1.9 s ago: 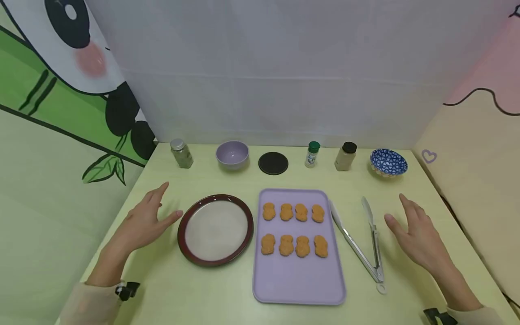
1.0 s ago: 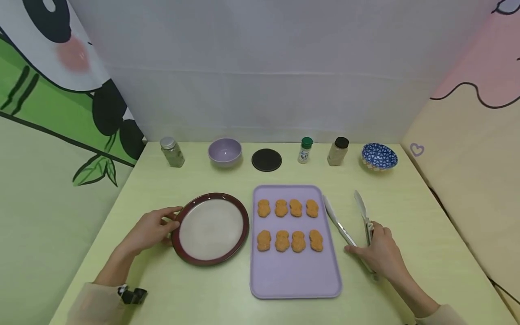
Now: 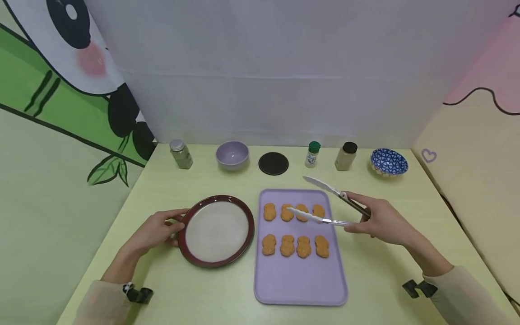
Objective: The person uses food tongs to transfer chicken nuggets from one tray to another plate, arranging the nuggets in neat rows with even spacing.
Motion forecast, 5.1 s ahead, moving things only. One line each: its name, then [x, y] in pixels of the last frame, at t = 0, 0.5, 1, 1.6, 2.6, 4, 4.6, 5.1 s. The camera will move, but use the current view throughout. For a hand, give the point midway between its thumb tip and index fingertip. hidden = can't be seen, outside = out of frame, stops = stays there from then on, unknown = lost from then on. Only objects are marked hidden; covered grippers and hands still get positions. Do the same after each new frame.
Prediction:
metal food tongs: [332, 207] [309, 206] [304, 205] [265, 199] [232, 211] [316, 204] [254, 203] [244, 208]
chicken nugget: [270, 212] [270, 212] [270, 212] [230, 203] [203, 213] stops
chicken nugget: [287, 212] [287, 212] [287, 212] [287, 212] hidden [282, 209] [223, 208] [215, 213]
right hand: [337, 210] [308, 205] [303, 203] [264, 199] [232, 208] [313, 202] [252, 201] [242, 206]

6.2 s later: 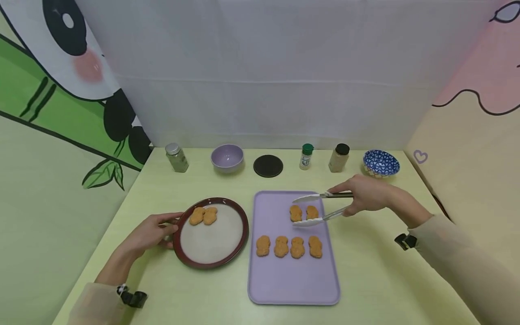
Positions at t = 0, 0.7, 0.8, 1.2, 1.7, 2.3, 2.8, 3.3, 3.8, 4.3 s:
metal food tongs: [327, 206] [309, 200] [295, 199] [258, 208] [248, 210] [297, 198] [347, 207] [342, 206] [288, 200] [264, 207]
chicken nugget: [296, 214] [274, 205] [261, 204] [229, 212] [222, 214] stops
chicken nugget: [312, 214] [312, 214] [312, 214] [312, 214] [312, 214] [312, 214] [312, 214] [309, 211] [254, 205] [235, 214]
right hand: [327, 203] [308, 200] [295, 200] [257, 205] [247, 208] [297, 197] [348, 204] [343, 203] [290, 198] [264, 205]

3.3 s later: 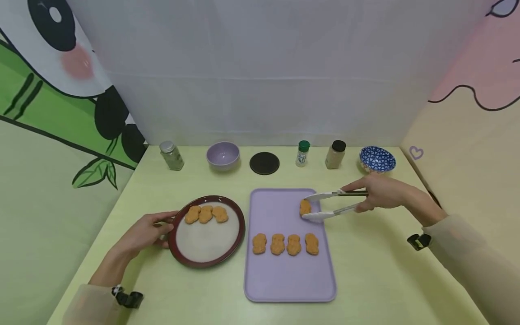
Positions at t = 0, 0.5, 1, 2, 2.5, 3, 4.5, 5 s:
metal food tongs: [339, 203] [284, 197] [261, 205] [275, 203] [295, 234] [292, 233] [242, 222] [308, 232]
chicken nugget: [306, 209] [249, 203] [230, 212] stops
chicken nugget: [259, 243] [259, 243] [259, 243] [259, 243] [259, 243] [257, 240] [183, 236] [183, 236]
right hand: [340, 201] [286, 196] [260, 203] [275, 203] [295, 230] [293, 230] [245, 221] [308, 229]

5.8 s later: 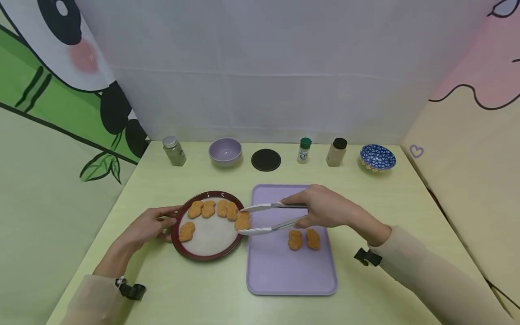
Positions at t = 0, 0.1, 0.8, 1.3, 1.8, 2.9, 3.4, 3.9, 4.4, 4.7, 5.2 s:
metal food tongs: [279, 217] [263, 217] [229, 223] [247, 220] [324, 231] [259, 217] [241, 223] [248, 220] [340, 228] [352, 232] [333, 224]
chicken nugget: [242, 221] [228, 222] [199, 230] stops
chicken nugget: [295, 240] [295, 240] [295, 240] [295, 240] [295, 240] [225, 223] [213, 230] stops
chicken nugget: [313, 239] [313, 239] [313, 239] [313, 239] [313, 239] [313, 239] [313, 239] [313, 239] [313, 239] [313, 239] [293, 228]
right hand: [280, 216] [265, 216] [229, 221] [250, 218] [325, 228] [262, 216] [243, 221] [254, 218] [342, 226] [355, 230] [335, 224]

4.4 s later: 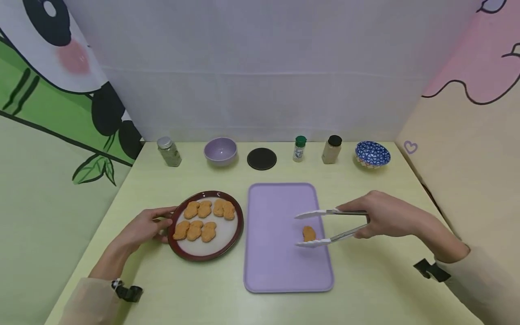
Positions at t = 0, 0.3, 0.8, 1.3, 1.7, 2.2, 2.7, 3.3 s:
metal food tongs: [335, 226] [347, 229] [328, 222] [257, 223] [252, 225] [251, 226] [304, 193] [351, 196]
chicken nugget: [309, 235] [309, 235] [288, 227] [225, 228] [223, 229] stops
right hand: [337, 223] [350, 227] [330, 221] [259, 221] [253, 222] [252, 225] [306, 197] [352, 200]

